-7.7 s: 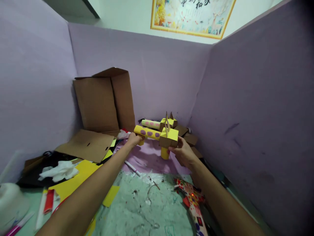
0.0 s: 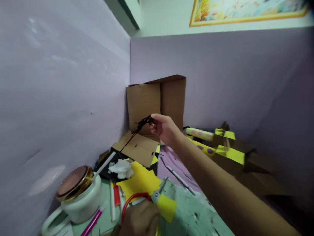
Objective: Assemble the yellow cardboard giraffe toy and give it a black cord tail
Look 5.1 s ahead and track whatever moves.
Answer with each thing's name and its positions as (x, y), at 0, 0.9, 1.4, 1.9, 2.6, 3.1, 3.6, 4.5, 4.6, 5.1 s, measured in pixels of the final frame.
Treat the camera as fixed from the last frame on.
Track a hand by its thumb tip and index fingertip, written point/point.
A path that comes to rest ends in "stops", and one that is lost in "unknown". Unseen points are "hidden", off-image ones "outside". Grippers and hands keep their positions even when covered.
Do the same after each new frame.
black cord: (142, 124) (185, 196) (175, 208) (196, 225) outside (191, 196) (184, 195) outside outside (176, 219)
left hand: (153, 211)/(163, 215) (131, 166)/(133, 164) (134, 162)/(128, 155) unknown
right hand: (149, 117)/(149, 121) (247, 223)/(246, 230) (256, 229)/(246, 218) (256, 232)/(245, 217) outside/(241, 226) outside outside (207, 182)/(213, 205) (225, 169)/(233, 187) (262, 192)/(252, 199)

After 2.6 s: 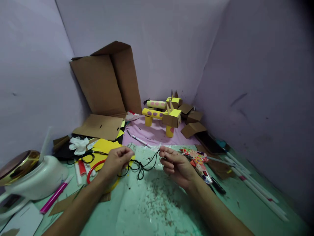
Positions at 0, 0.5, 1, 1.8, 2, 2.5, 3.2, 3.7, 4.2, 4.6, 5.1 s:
black cord: (139, 167) (134, 146) (121, 143) (137, 173) (131, 171) (124, 163) (129, 163) (135, 163) (123, 155) (114, 154) (125, 153)
left hand: (138, 155)/(136, 158) (120, 148)/(121, 145) unknown
right hand: (164, 156)/(161, 150) (187, 154)/(190, 148) (197, 152)/(205, 148) (144, 133)/(142, 143) (156, 121)/(157, 130) (168, 126)/(167, 134) (154, 143)/(151, 146) (149, 152)/(148, 153) (168, 142)/(167, 145) (173, 137)/(171, 139) (146, 187)/(143, 186)

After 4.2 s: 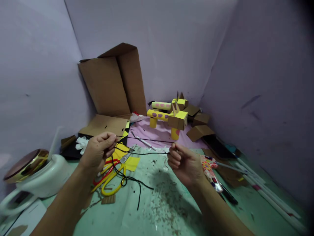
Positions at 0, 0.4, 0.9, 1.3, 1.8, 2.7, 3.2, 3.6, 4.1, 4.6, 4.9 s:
black cord: (128, 157) (119, 155) (129, 155) (134, 154) (141, 153) (141, 151) (135, 150) stops
left hand: (119, 137)/(116, 141) (99, 131)/(98, 133) (133, 173)/(136, 173) (139, 173)/(139, 176) (144, 156)/(140, 159) (151, 162)/(146, 165) (150, 159)/(148, 154) (154, 164)/(147, 172) (154, 164)/(148, 170) stops
right hand: (174, 146)/(173, 148) (179, 140)/(177, 142) (150, 190)/(147, 189) (150, 176)/(149, 178) (145, 164)/(143, 158) (158, 154)/(150, 153) (151, 160)/(148, 165) (150, 162)/(147, 162) (150, 163)/(145, 160) (151, 161)/(153, 168) (150, 163)/(153, 167)

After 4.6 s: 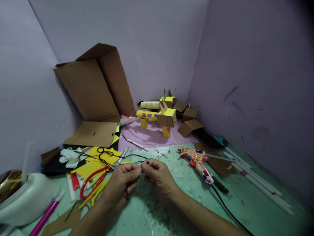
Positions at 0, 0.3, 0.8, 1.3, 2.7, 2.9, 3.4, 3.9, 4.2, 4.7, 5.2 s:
black cord: (123, 157) (123, 157) (124, 157) (124, 158) (134, 166) (133, 167) (135, 169) (136, 169) (137, 168) (128, 162) (138, 169)
left hand: (144, 167)/(140, 176) (144, 167)/(140, 175) (140, 166)/(138, 173) (142, 171)/(139, 177) (133, 162)/(133, 164) (133, 163)/(132, 167) (133, 167)/(132, 169) (131, 166)/(130, 171) (130, 165)/(133, 162) (139, 177)/(153, 166) (134, 169)/(142, 169)
right hand: (140, 165)/(144, 172) (139, 167)/(145, 171) (148, 162)/(141, 158) (141, 170)/(138, 170) (137, 169)/(142, 172) (137, 172)/(141, 174) (140, 172)/(144, 176) (144, 171)/(145, 176) (145, 171)/(147, 175) (142, 175)/(148, 178) (142, 167)/(145, 175)

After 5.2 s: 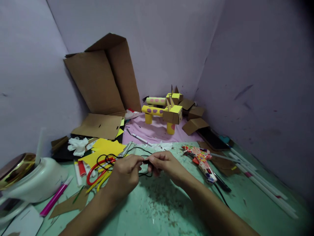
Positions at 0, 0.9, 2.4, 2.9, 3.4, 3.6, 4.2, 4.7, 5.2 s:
black cord: (143, 161) (142, 162) (146, 155) (146, 163) (146, 171) (147, 173) (146, 171) (146, 174) (143, 167)
left hand: (139, 161)/(146, 161) (137, 163)/(146, 162) (143, 162)/(140, 168) (141, 165)/(142, 160) (142, 174)/(139, 173) (139, 176)/(139, 176) (135, 173)/(137, 179) (136, 175)/(137, 183) (138, 175)/(140, 183)
right hand: (147, 159)/(149, 168) (142, 166)/(141, 162) (154, 155)/(158, 158) (153, 170)/(157, 170) (154, 178)/(157, 178) (158, 178)/(159, 179) (159, 179)/(155, 171) (155, 153)/(150, 146) (142, 179)/(144, 182)

